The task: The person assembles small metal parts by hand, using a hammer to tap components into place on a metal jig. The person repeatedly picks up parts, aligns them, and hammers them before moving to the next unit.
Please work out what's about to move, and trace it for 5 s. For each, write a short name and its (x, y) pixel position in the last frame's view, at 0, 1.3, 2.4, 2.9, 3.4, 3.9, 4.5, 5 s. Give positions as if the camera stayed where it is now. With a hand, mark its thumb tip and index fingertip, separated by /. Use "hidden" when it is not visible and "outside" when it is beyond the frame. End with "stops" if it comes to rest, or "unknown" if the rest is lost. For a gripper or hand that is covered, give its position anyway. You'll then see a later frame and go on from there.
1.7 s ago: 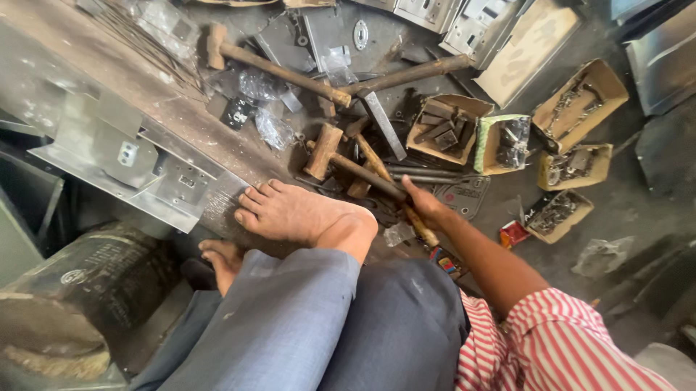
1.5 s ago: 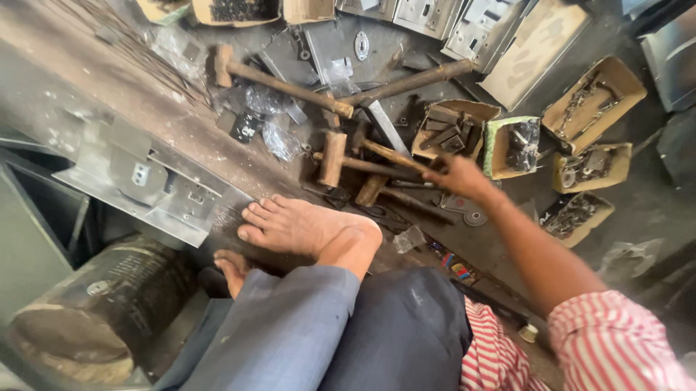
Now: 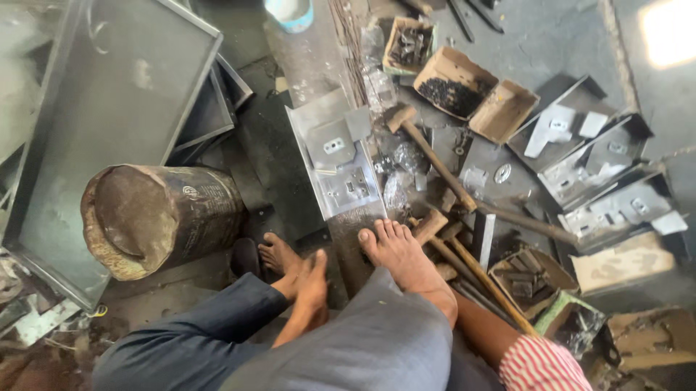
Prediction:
bent metal latch plate with tabs: (335, 143) (335, 143) (335, 143) (335, 143) (335, 143) (335, 143) (335, 143) (321, 150)
sheet-metal lock housing tray: (335, 157) (301, 159) (306, 156) (308, 157) (309, 159) (309, 158) (313, 156) (315, 155)
left hand: (320, 250)/(316, 244) (294, 215)/(284, 202) (302, 216)/(288, 194) (303, 217)/(289, 195) (303, 217)/(291, 196) (305, 215)/(293, 195) (325, 198)/(300, 182) (323, 197)/(297, 183)
right hand: (374, 244)/(368, 229) (328, 211)/(310, 177) (332, 205)/(311, 176) (335, 205)/(315, 177) (336, 206)/(316, 177) (335, 206)/(315, 176) (332, 206)/(312, 176) (337, 135)/(345, 139)

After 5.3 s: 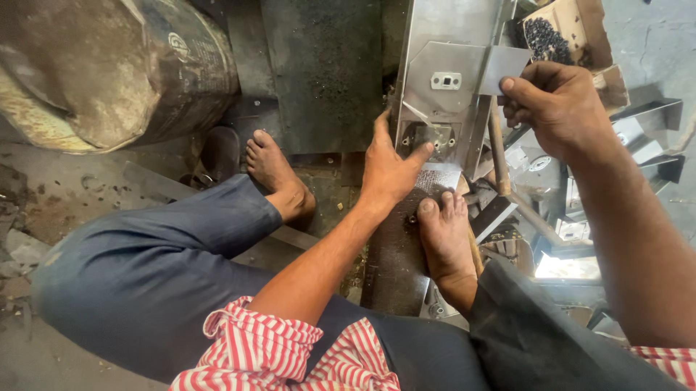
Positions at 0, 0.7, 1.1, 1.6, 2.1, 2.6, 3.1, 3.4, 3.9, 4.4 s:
bent metal latch plate with tabs: (452, 78) (454, 76) (456, 77) (469, 68) stops
sheet-metal lock housing tray: (444, 85) (446, 89) (450, 83) (469, 54) (476, 53) (447, 88) (453, 75) (483, 60) (461, 77) (468, 58)
long black metal shears: outside outside outside outside outside outside outside outside outside (646, 7)
left hand: (433, 146)/(392, 106) (433, 144)/(394, 107) (434, 145)/(397, 109) (439, 139)/(405, 109) (442, 142)/(411, 114) (421, 162)/(395, 132) (426, 155)/(399, 122) (456, 143)/(425, 110) (450, 128)/(411, 98) (439, 122)/(393, 81)
right hand: (509, 85)/(509, 95) (516, 66)/(514, 68) (514, 66)/(512, 70) (509, 109)/(500, 114) (610, 61)/(617, 55) (596, 3)/outside outside outside outside (535, 119)/(525, 102)

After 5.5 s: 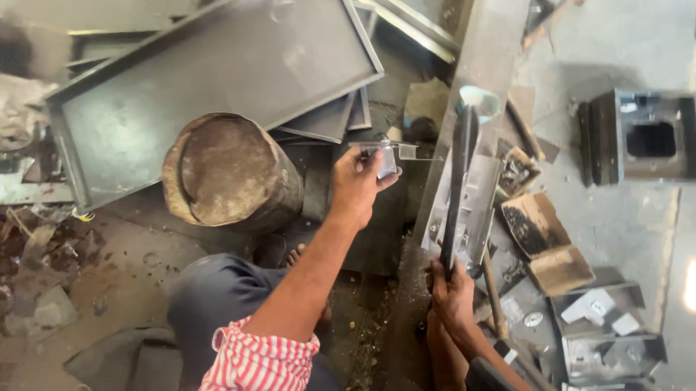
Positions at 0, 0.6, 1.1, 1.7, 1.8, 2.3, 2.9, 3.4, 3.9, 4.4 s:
bent metal latch plate with tabs: (389, 155) (378, 115) (374, 113) (372, 110) (373, 106) (364, 112) (365, 113) (371, 117) (361, 122) (339, 91)
long black metal shears: (458, 190) (414, 191) (404, 190) (405, 192) (402, 190) (400, 187) (396, 183) (401, 186) (399, 188) (380, 189)
left hand: (380, 154)/(382, 152) (368, 122)/(363, 113) (363, 122)/(359, 111) (361, 123)/(356, 107) (361, 123)/(359, 111) (360, 124)/(358, 120) (363, 126)/(363, 120) (362, 133)/(360, 121) (363, 131)/(343, 120) (310, 74)/(310, 87)
right hand: (433, 261)/(431, 259) (419, 266)/(416, 251) (415, 267)/(415, 245) (413, 263)/(416, 269) (413, 261)/(416, 269) (413, 261)/(417, 265) (410, 254)/(414, 259) (410, 253)/(418, 263) (411, 253)/(419, 260) (409, 252)/(417, 255)

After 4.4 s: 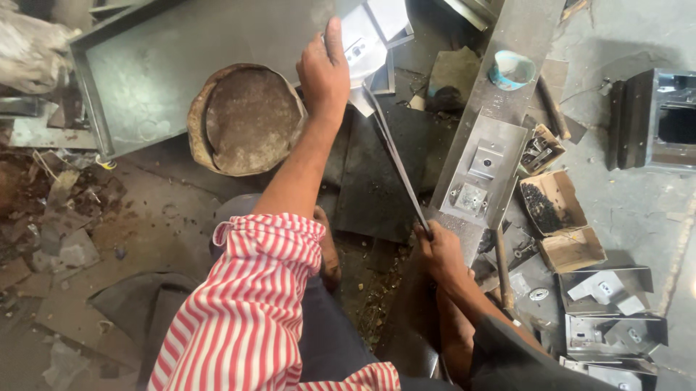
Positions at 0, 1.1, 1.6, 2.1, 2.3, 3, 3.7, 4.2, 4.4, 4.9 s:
bent metal latch plate with tabs: (364, 46) (366, 74) (370, 73) (367, 58) (360, 45) (378, 103) (378, 111) (376, 107) (374, 106) (381, 82)
long black metal shears: (394, 161) (399, 166) (401, 166) (400, 164) (401, 171) (394, 173) (392, 173) (391, 172) (392, 174) (424, 164)
left hand: (335, 22)/(333, 40) (333, 53)/(334, 69) (338, 55)/(334, 64) (340, 64)/(353, 58) (335, 50)/(351, 44) (360, 75)/(371, 88) (364, 81)/(377, 89) (360, 78)/(360, 95) (354, 80)/(357, 94) (363, 81)/(365, 77)
right hand: (417, 227)/(425, 231) (418, 230)/(424, 239) (418, 231)/(426, 241) (423, 234)/(422, 234) (426, 241)/(422, 235) (422, 238)/(423, 239) (416, 235)/(423, 242) (416, 234)/(420, 244) (413, 233)/(419, 240) (421, 225)/(416, 218)

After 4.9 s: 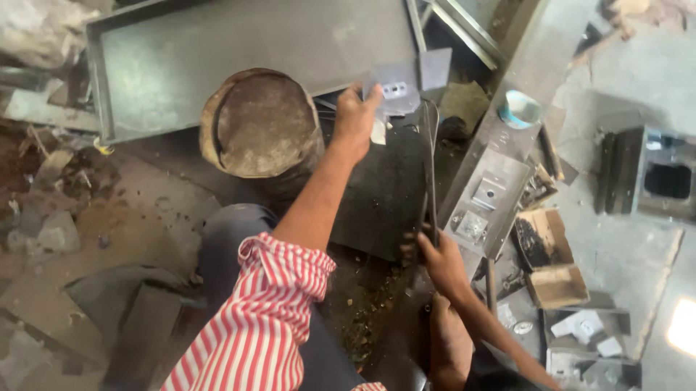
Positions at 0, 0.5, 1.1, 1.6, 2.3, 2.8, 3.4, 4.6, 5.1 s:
wooden-handled mallet hammer: hidden hidden hidden hidden (498, 352) (452, 351) (526, 338) (521, 316) (571, 334)
bent metal latch plate with tabs: (398, 89) (464, 204) (434, 164) (451, 198) (468, 251) (462, 253) (463, 249) stops
left hand: (381, 86)/(383, 82) (444, 189)/(449, 192) (421, 158)/(421, 161) (462, 194)/(455, 184) (467, 263)/(455, 241) (475, 262)/(455, 241) (473, 260)/(450, 239) stops
right hand: (420, 233)/(415, 226) (450, 224)/(449, 213) (438, 230)/(456, 206) (490, 206)/(471, 201) (559, 222)/(572, 218) (429, 355)/(443, 354) (479, 353)/(482, 343) (471, 345)/(477, 349) (487, 339)/(486, 344)

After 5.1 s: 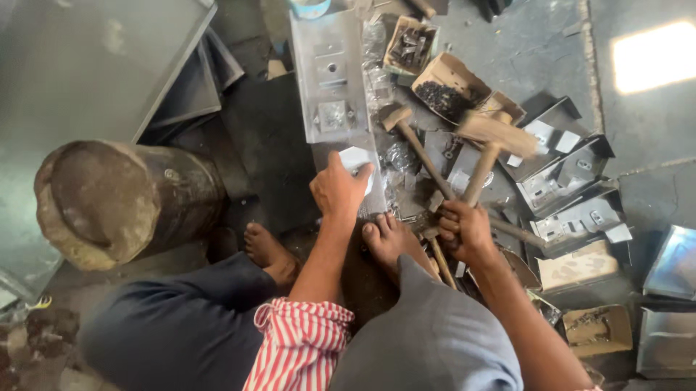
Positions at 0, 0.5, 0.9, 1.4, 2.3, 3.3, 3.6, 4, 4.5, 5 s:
wooden-handled mallet hammer: (484, 165) (474, 190) (379, 183) (290, 200) (379, 178) (415, 210) stops
bent metal latch plate with tabs: (356, 166) (364, 175) (337, 185) hidden hidden (301, 171) (346, 169) (395, 90) (353, 158) (354, 162)
sheet-metal lock housing tray: (332, 76) (332, 76) (332, 76) (332, 76) (332, 76) (332, 76) (332, 76) (338, 94) (351, 167) (353, 170)
left hand: (372, 167)/(343, 167) (381, 178)/(350, 163) (322, 178)/(325, 171) (330, 157)/(337, 156) (320, 160)/(333, 158) (276, 172)/(276, 158) (324, 159)/(328, 141) (318, 136)/(305, 118) (336, 218)/(319, 194) (327, 227)/(312, 198)
right hand: (441, 214)/(444, 218) (438, 197)/(435, 199) (349, 164)/(355, 165) (355, 225)/(354, 200) (406, 203)/(418, 190) (420, 202)/(421, 201) (402, 172)/(395, 170) (440, 96)/(436, 95) (386, 139)/(387, 143) (389, 180)/(397, 170)

